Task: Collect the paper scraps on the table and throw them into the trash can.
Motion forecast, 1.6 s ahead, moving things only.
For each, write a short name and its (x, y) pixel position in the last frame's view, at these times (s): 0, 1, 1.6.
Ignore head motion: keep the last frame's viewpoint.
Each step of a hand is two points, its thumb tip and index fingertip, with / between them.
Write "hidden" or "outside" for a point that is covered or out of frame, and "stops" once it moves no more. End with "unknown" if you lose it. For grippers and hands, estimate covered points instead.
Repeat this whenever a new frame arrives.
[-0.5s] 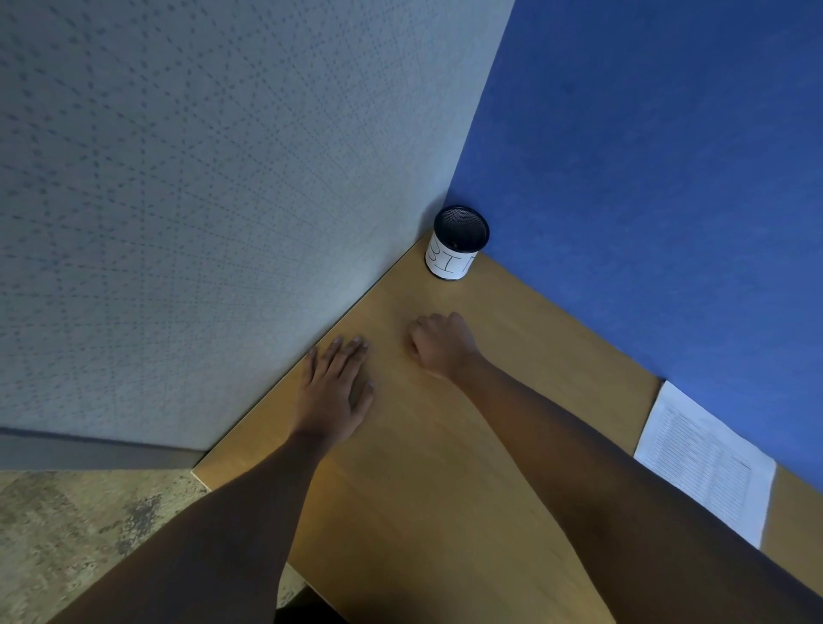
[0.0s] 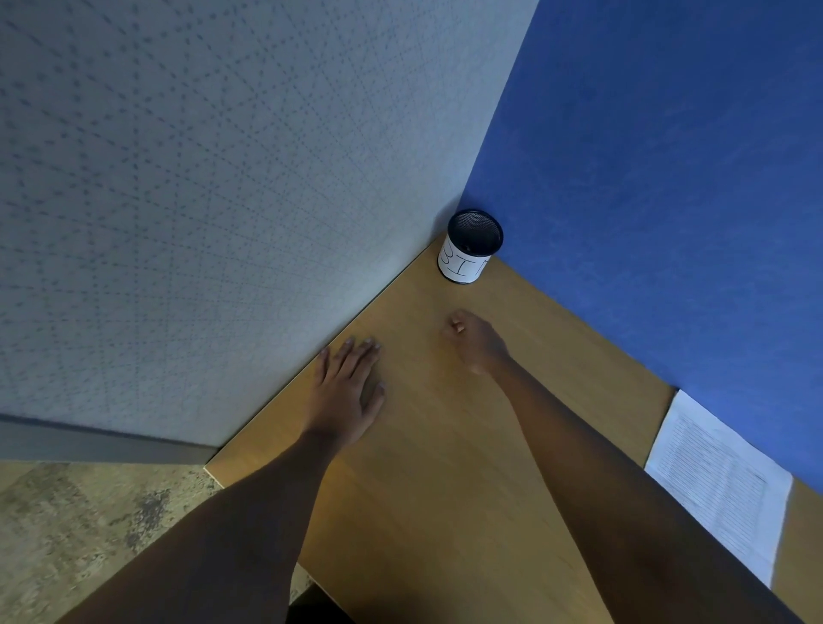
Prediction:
right hand: (442, 327)/(444, 328) (493, 229)/(496, 225) (495, 243)/(495, 242)

